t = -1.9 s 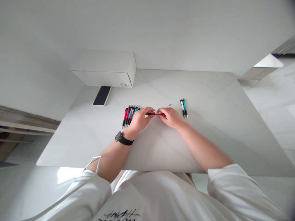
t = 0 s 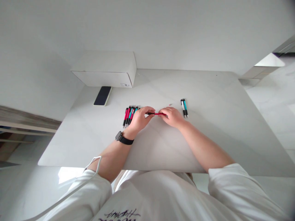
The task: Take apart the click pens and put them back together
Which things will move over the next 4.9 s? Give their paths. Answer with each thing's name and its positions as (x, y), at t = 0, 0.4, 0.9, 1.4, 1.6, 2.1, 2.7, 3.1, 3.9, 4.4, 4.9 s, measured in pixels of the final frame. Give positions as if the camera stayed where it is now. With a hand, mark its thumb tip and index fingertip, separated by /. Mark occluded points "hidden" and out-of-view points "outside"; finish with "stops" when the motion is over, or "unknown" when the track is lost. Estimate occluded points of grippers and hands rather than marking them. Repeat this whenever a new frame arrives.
red click pen: (158, 114) (157, 112) (156, 113) (157, 115) (158, 112) (156, 110) stops
small pen clicker cap: (171, 104) (171, 104) (171, 104) (171, 104) (170, 105) (170, 106) (165, 105) (164, 106) hidden hidden hidden
left hand: (154, 115)/(154, 111) (152, 114)/(153, 111) (152, 114)/(154, 112) (152, 116)/(155, 114) (151, 115)/(156, 113) (150, 113)/(155, 110) stops
right hand: (160, 115)/(159, 115) (161, 113)/(161, 113) (160, 115)/(163, 119) (161, 112)/(164, 118) (167, 105)/(165, 108) (173, 107)/(170, 108) (165, 106)/(165, 105) (164, 107)/(165, 106) (164, 108)/(164, 109) (165, 107)/(163, 106) (165, 108)/(164, 108)

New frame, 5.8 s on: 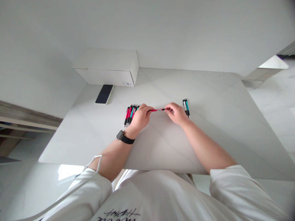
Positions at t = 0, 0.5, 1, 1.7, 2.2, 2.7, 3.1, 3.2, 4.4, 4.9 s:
red click pen: (156, 110) (157, 111) (157, 111) (159, 110) (161, 111) (175, 106) (176, 106) (176, 106) (196, 105) (193, 107)
left hand: (150, 111)/(155, 111) (151, 112)/(155, 111) (153, 113)/(157, 110) (153, 113)/(153, 113) (158, 117)/(157, 116) (161, 119)/(161, 120) (160, 119)/(160, 120) (160, 119)/(160, 120) (159, 121)/(161, 122) (160, 121)/(161, 123)
right hand: (166, 110)/(166, 110) (167, 110)/(167, 111) (165, 111)/(164, 110) (166, 111)/(166, 111) (167, 106)/(166, 106) (175, 99)/(175, 95) (177, 99)/(177, 94) (178, 99)/(177, 94) (192, 101)/(194, 96) (191, 104)/(190, 99)

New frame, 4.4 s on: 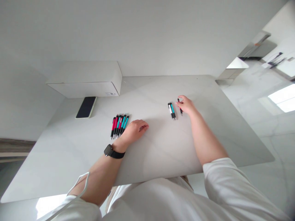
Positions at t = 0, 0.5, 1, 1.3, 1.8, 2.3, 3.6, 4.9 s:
red click pen: (180, 107) (177, 109) (174, 110) stops
teal click pen: (126, 123) (126, 123) (126, 123) (129, 123) (133, 123) (138, 123) (148, 118) (144, 119)
left hand: (147, 127)/(149, 128) (147, 128)/(149, 129) (146, 127)/(148, 125) (135, 121)/(138, 116) (131, 121)/(136, 116) (142, 124)/(147, 119) (142, 122)/(143, 121) (142, 122)/(143, 120)
right hand: (176, 103)/(178, 98) (176, 107)/(175, 102) (175, 108)/(174, 105) (174, 103)/(173, 102) (155, 114)/(154, 115) (146, 122)/(146, 122) (154, 117)/(154, 118) (155, 118)/(155, 116)

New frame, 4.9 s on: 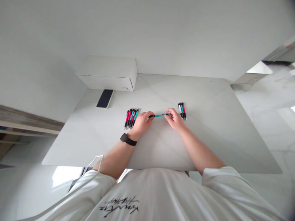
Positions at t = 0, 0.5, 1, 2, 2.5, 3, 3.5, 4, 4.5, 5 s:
teal click pen: (159, 115) (160, 115) (162, 116) (172, 114) (177, 114) (173, 116) stops
white ink refill: hidden hidden hidden (163, 112) (164, 113) (164, 112) (165, 115) (169, 112) (170, 110) (166, 118)
right hand: (166, 115)/(166, 114) (166, 115)/(165, 116) (168, 114)/(167, 113) (173, 111)/(172, 110) (177, 109)/(176, 105) (173, 112)/(172, 110) (164, 116)/(164, 117) (171, 110)/(171, 112) (176, 108)/(176, 109) (166, 111)/(166, 113)

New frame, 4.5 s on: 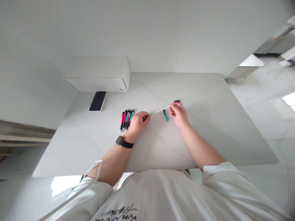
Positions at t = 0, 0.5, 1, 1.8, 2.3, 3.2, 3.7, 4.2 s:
black pen grip section: (146, 117) (148, 118) (150, 117) (152, 121) (158, 115) (156, 115) (157, 115) (160, 112)
white ink refill: (164, 109) (161, 118) (160, 115) stops
silver pen tip: hidden hidden hidden hidden (153, 115) (151, 115) (152, 116) (147, 114)
left hand: (150, 117)/(150, 118) (150, 118)/(150, 119) (152, 118)/(152, 118) (156, 123)/(156, 116) (153, 118)/(153, 115) (149, 116)/(151, 118) (150, 116)/(151, 119) (146, 115)/(146, 116)
right hand: (172, 106)/(172, 107) (163, 110)/(163, 112) (164, 110)/(165, 111) (158, 118)/(158, 120) (162, 113)/(163, 118) (160, 116)/(160, 116) (162, 115)/(161, 115) (164, 113)/(163, 112)

